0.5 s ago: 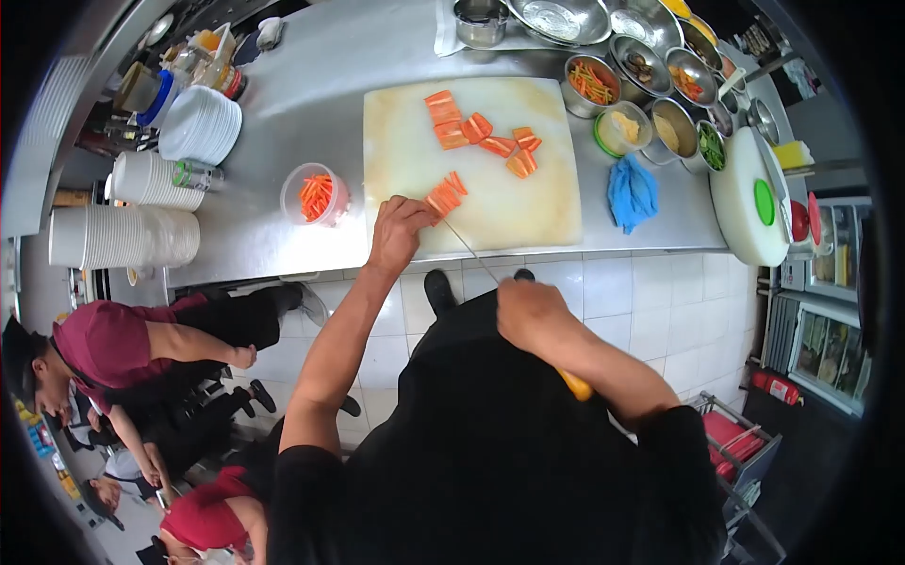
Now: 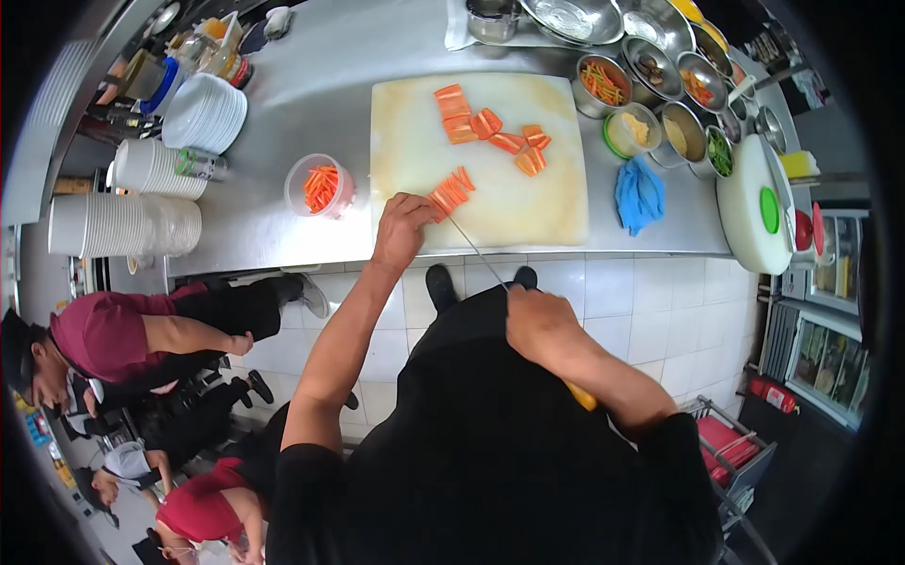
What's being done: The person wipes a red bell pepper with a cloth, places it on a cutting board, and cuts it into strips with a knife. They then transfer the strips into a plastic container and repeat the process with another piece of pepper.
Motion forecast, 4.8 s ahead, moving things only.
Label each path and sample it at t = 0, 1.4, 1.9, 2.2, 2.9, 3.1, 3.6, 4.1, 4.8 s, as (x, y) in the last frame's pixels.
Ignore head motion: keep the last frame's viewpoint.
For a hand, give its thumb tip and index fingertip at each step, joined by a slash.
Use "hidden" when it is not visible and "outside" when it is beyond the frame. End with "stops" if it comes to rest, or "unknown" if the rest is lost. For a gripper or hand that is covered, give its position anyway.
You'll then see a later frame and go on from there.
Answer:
yellow-handled knife: (505, 288) (494, 286) (494, 289) (480, 269) (484, 271) (483, 270) (508, 291) (569, 289) (500, 284)
left hand: (425, 216)/(435, 213) (427, 219)/(432, 215) (429, 220)/(430, 215) (428, 220)/(430, 215) (428, 220)/(429, 215) (427, 220)/(428, 214) (428, 219)/(428, 215) (444, 200)/(474, 175) (440, 198)/(443, 176)
right hand: (515, 310)/(518, 303) (507, 308)/(510, 307) (507, 311)/(512, 306) (489, 291)/(494, 285) (494, 288)/(499, 281) (495, 287)/(497, 280) (529, 316)/(532, 307) (569, 291)/(564, 300) (493, 273)/(491, 284)

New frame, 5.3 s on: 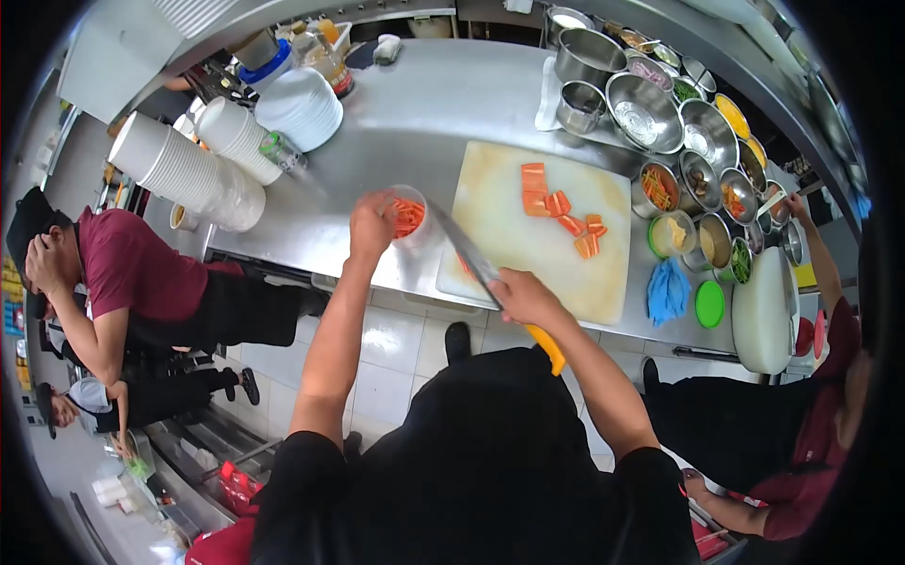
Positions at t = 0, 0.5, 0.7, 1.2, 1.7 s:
yellow-handled knife: (498, 288) (535, 335) (511, 320) (550, 318) (577, 343)
few leftover red pepper strips: (464, 263) (472, 260) (446, 240) hidden hidden
left hand: (390, 203)/(391, 187) (475, 261)/(468, 249) (448, 239)/(442, 227) (411, 195)/(412, 181) (529, 211)/(536, 202)
right hand: (494, 284)/(499, 291) (536, 335)/(534, 345) (509, 315)/(509, 324) (550, 322)/(555, 332) (581, 350)/(585, 351)

